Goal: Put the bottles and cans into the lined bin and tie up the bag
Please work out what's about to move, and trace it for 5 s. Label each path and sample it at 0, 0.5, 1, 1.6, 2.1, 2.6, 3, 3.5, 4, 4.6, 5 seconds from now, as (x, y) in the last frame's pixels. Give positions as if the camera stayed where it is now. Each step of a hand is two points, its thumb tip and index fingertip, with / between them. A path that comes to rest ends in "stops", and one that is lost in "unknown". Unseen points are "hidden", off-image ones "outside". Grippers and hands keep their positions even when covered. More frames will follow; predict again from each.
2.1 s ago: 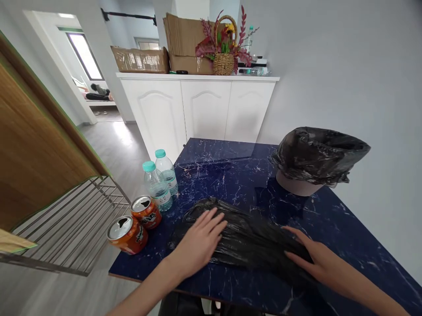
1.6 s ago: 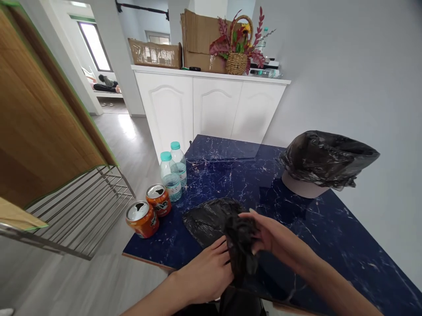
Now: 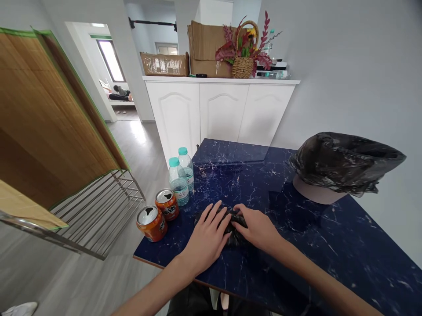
folded black plastic bag: (232, 228) (225, 227) (223, 227) (219, 224) (226, 232) (335, 234) (363, 240) (374, 249) stops
black bin liner bag: (345, 163) (345, 163) (345, 163) (345, 163) (345, 163) (345, 163) (345, 163) (345, 163) (345, 163) (345, 163) (335, 159)
left hand: (229, 234)/(233, 216) (219, 235)/(219, 211) (231, 229)/(232, 209) (222, 228)/(223, 207) (215, 237)/(221, 216) (226, 240)/(228, 217) (232, 236)/(235, 214) (231, 236)/(236, 216) (220, 240)/(226, 220) (219, 240)/(225, 219) (218, 241)/(223, 224)
right hand: (234, 221)/(231, 212) (235, 225)/(227, 208) (230, 227)/(220, 209) (226, 226)/(219, 209) (236, 231)/(237, 227) (355, 232)/(359, 234) (328, 227)/(329, 210) (316, 234)/(320, 216) (280, 257)/(278, 231) (303, 230)/(296, 213) (342, 150)/(345, 150)

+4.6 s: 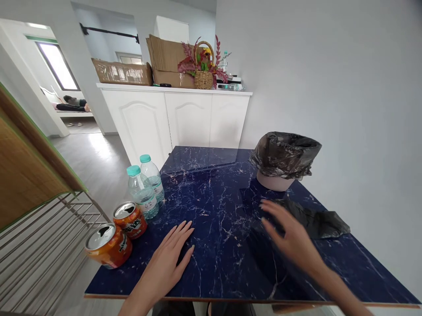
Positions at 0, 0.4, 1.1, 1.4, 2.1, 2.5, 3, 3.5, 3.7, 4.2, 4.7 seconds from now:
mauve plastic waste bin: (278, 172) (277, 172) (234, 206) stops
black bin liner bag: (286, 155) (282, 155) (235, 192) (241, 193) stops
clear bottle with teal cap: (152, 178) (152, 178) (152, 178) (152, 178) (151, 183) (173, 148) (273, 156) (235, 188) (235, 188) (235, 188) hidden
clear bottle with teal cap: (142, 193) (142, 193) (142, 193) (142, 193) (142, 193) (142, 193) (142, 193) (142, 193) (142, 193) (143, 183) (257, 175)
left hand: (192, 250)/(197, 227) (191, 252)/(195, 232) (188, 258)/(193, 240) (160, 285)/(172, 271) (151, 159)/(143, 152) (172, 136)/(163, 123) (268, 138)/(245, 118) (220, 149)/(215, 144) (161, 151)/(153, 142) (163, 161)/(167, 150) (294, 186)/(303, 169)
right hand: (265, 220)/(259, 206) (284, 147)/(287, 147) (257, 204)/(258, 191) (296, 221)/(301, 211) (269, 249)/(280, 260) stops

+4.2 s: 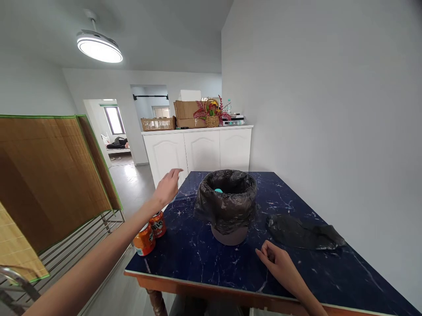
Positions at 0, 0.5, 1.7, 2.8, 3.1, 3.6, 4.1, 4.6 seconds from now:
clear bottle with teal cap: (169, 193) (233, 183) hidden hidden hidden hidden hidden hidden
orange soda can: (158, 225) (158, 225) (208, 171) (235, 189) stops
orange soda can: (144, 240) (144, 240) (144, 240) (175, 183) (222, 180) (224, 188) stops
left hand: (182, 177)/(184, 171) (240, 184)/(247, 176) (209, 177)/(203, 158) (174, 186)/(164, 169) (231, 182)/(225, 161) (188, 188)/(190, 187) (190, 227)/(190, 217) (189, 228)/(190, 218)

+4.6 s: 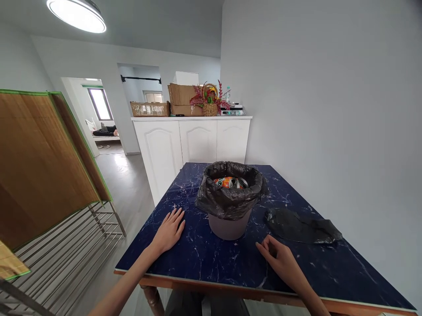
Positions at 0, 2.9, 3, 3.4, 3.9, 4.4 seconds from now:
black bin liner bag: (231, 190) (232, 175) (233, 173) (231, 159) (227, 156) (233, 162)
left hand: (185, 223)/(185, 212) (208, 161)/(214, 160) (208, 158)/(215, 157) (203, 138)/(209, 137) (224, 130)/(221, 143) (240, 143)/(245, 140)
right hand: (257, 244)/(270, 256) (258, 176)/(253, 177) (259, 169)/(253, 172) (259, 133)/(250, 139) (219, 143)/(232, 149) (216, 145)/(217, 156)

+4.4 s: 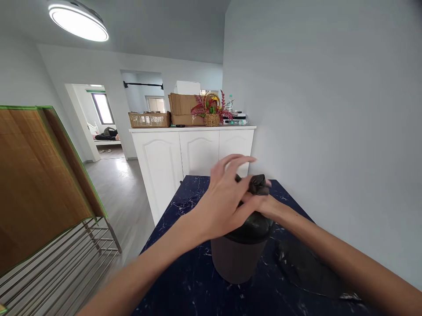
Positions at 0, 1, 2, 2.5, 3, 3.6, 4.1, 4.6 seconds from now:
black bin liner bag: (249, 215) (247, 213) (240, 205) (235, 210) (233, 211) (231, 218) (236, 210) (273, 212)
left hand: (260, 195)/(265, 189) (238, 195)/(242, 202) (227, 186)/(227, 183) (229, 177)/(234, 175) (226, 172)/(227, 181) (210, 175)/(210, 181) (196, 183)/(200, 181) (190, 244)/(191, 247)
right hand: (225, 186)/(226, 195) (245, 188)/(255, 206) (242, 183)/(240, 177) (240, 178)/(244, 188) (241, 196)/(237, 181) (251, 216)/(246, 204) (242, 193)/(248, 195) unknown

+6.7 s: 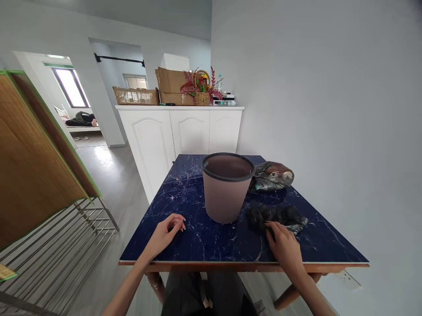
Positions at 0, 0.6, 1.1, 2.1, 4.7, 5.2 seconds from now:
folded black plastic bag: (276, 219) (244, 253) (236, 249) (230, 244) (231, 272) hidden
left hand: (184, 221)/(186, 221) (187, 222)/(189, 223) (226, 245)/(227, 233) (161, 204)/(144, 194) unknown
right hand: (268, 229)/(263, 225) (253, 235)/(245, 238) (240, 218)/(232, 215) (255, 234)/(262, 252) (202, 238)/(197, 240) unknown

